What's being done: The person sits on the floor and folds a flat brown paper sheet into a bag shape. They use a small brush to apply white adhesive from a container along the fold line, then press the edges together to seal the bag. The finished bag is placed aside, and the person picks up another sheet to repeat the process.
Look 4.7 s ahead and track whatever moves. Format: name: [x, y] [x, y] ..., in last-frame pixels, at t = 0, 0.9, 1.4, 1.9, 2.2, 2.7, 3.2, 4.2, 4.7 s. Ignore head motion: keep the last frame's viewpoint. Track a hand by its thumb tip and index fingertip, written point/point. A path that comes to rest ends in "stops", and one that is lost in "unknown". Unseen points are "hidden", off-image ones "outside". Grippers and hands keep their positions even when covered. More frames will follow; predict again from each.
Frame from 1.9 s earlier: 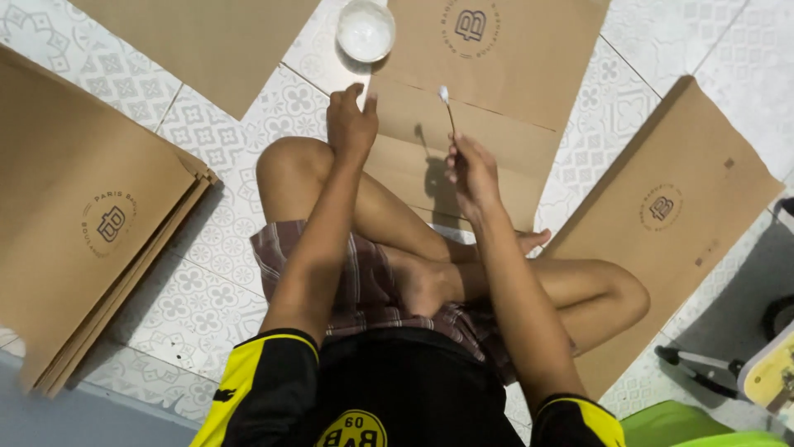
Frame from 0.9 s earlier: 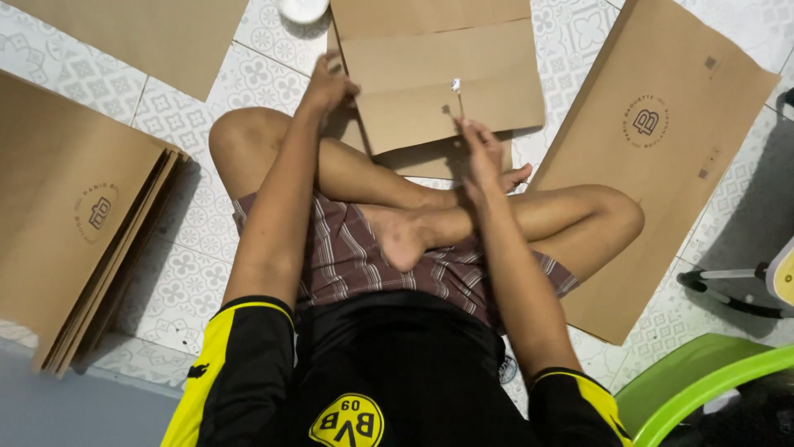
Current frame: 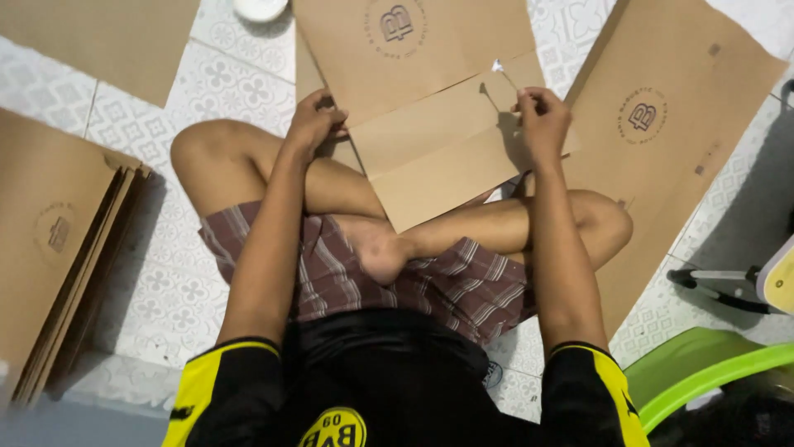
small glue brush: [510, 81] [500, 73] [492, 73] [474, 85] [469, 87] [480, 82] [456, 89] [445, 91] [415, 106]
right hand: [520, 92]/[518, 94] [509, 84]/[506, 83] [503, 85]/[499, 84] [486, 96]/[481, 98] [482, 97]/[477, 100] [489, 94]/[485, 96] [467, 101]/[464, 106] [451, 105]/[451, 111] [423, 120]/[429, 133]

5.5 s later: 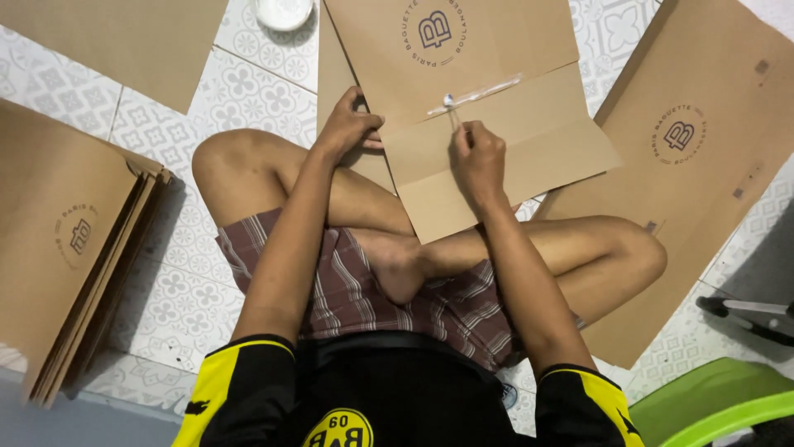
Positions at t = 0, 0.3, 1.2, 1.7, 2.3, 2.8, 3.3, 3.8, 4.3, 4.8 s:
small glue brush: [455, 115] [442, 118] [417, 127] [400, 139] [400, 138] [407, 134] [397, 143] [397, 143] [418, 131] [551, 81]
brown paper bag sheet with logo: [459, 89] [456, 89] [457, 88] [459, 89] [462, 89] [461, 89] [462, 90] [462, 90] [459, 90] [440, 91]
left hand: [381, 122]/[377, 99] [381, 121]/[376, 98] [380, 111]/[380, 97] [381, 111]/[381, 95] [381, 110]/[381, 95] [379, 111]/[380, 95] [380, 112]/[381, 96] [381, 112]/[382, 97] [381, 110]/[381, 95] [348, 92]/[339, 66]
right hand: [464, 129]/[458, 134] [451, 134]/[447, 139] [430, 142]/[427, 146] [410, 154]/[409, 157] [410, 151]/[410, 153] [417, 150]/[416, 153] [408, 154]/[408, 157] [408, 156]/[407, 156] [428, 145]/[429, 149] [562, 96]/[559, 97]

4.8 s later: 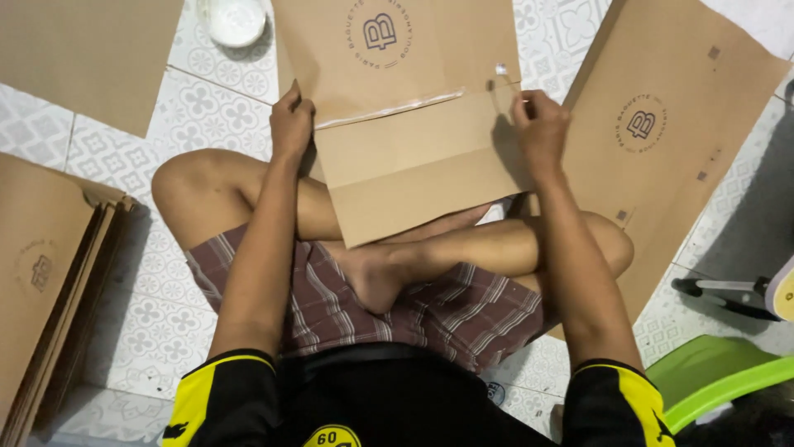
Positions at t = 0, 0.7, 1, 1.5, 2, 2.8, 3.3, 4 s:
small glue brush: [510, 82] [496, 93] [494, 95] [496, 92] [480, 101] [512, 91] [519, 92] [527, 89]
left hand: [309, 105]/[299, 79] [310, 101]/[312, 67] [310, 103]/[313, 69] [312, 104]/[316, 71] [312, 105]/[308, 73] [311, 108]/[319, 72] [323, 106]/[305, 71] [323, 107]/[306, 70]
right hand: [521, 96]/[519, 97] [505, 107]/[504, 114] [500, 112]/[502, 122] [507, 110]/[505, 120] [486, 117]/[488, 124] [522, 104]/[522, 119] [525, 102]/[524, 107] [533, 102]/[532, 103]

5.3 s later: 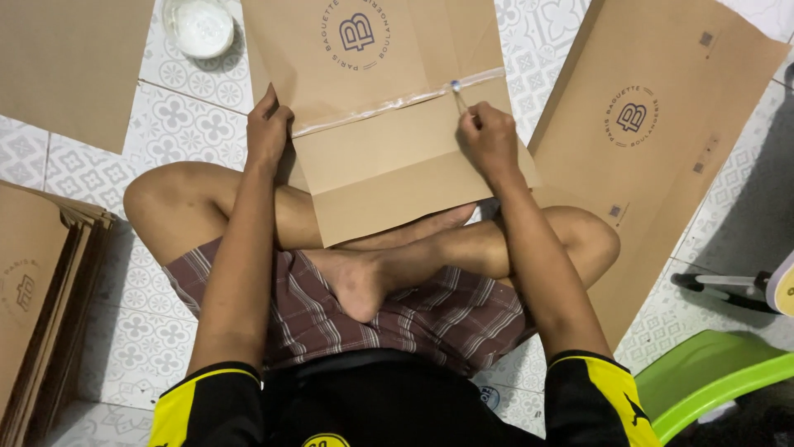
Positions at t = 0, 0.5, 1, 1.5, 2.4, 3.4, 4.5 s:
small glue brush: [462, 101] [485, 90] [453, 98] [450, 96] [370, 124] [307, 147] [320, 145]
left hand: [299, 112]/[282, 76] [300, 116]/[286, 78] [293, 116]/[293, 110] [296, 116]/[299, 113] [284, 122]/[281, 120] [283, 125]/[292, 114] [284, 125]/[294, 114]
right hand: [467, 114]/[467, 116] [496, 106]/[494, 108] [462, 113]/[459, 117] [461, 107]/[458, 113] [376, 136]/[379, 147] [320, 160]/[322, 172] [329, 157]/[332, 167]

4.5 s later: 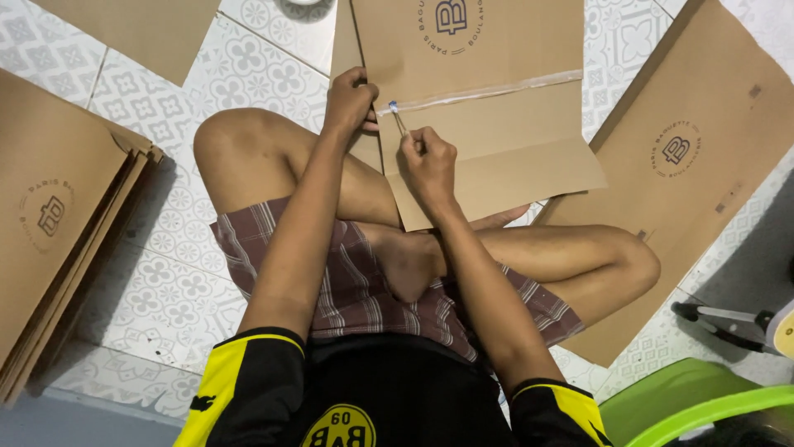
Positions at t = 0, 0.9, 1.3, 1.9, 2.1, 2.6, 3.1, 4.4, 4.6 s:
small glue brush: [401, 122] [543, 93] [530, 98] [405, 122] [390, 124] [393, 36] outside outside outside
brown paper bag sheet with logo: [471, 84] [472, 86] [468, 86] [473, 83] [473, 81] [469, 74] [467, 67] [473, 82] [473, 83]
left hand: [370, 95]/[381, 86] [370, 100]/[373, 93] [375, 95]/[375, 83] [371, 95]/[379, 87] [372, 92]/[375, 88] [370, 85]/[378, 87] [361, 89]/[369, 89] [389, 83]/[381, 73] [391, 109]/[375, 73]
right hand: [408, 136]/[407, 146] [554, 107]/[548, 114] [542, 113]/[536, 117] [417, 136]/[412, 145] [403, 136]/[398, 144] [404, 49]/[404, 84] outside/[347, 17] [557, 153]/[563, 144] [600, 190]/[602, 154]

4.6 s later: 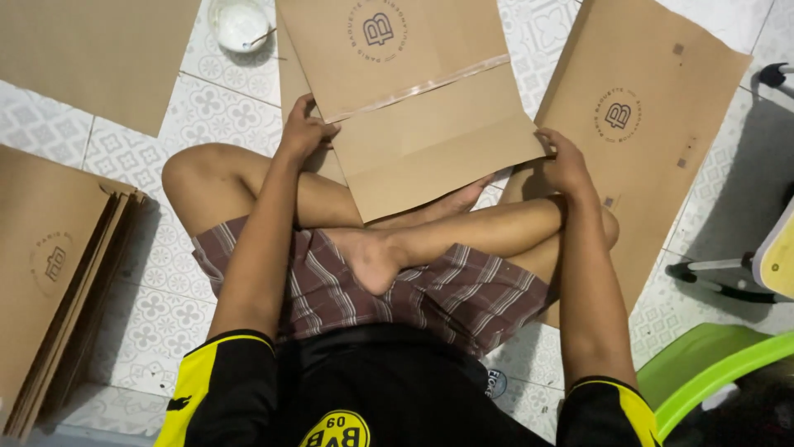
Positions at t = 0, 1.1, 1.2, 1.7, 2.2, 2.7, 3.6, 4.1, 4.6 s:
left hand: [337, 125]/[319, 98] [310, 111]/[313, 80] [322, 106]/[313, 80] [326, 153]/[324, 118] [318, 164]/[318, 158] [312, 113]/[302, 97] [312, 114]/[301, 89] [312, 114]/[303, 92] [298, 99]/[297, 84]
right hand: [543, 162]/[537, 129] [523, 154]/[522, 142] [520, 154]/[520, 143] [517, 166]/[513, 154] [512, 158]/[513, 149] [497, 117]/[514, 103] [486, 127]/[502, 109] [492, 115]/[503, 107] [492, 108]/[504, 100]

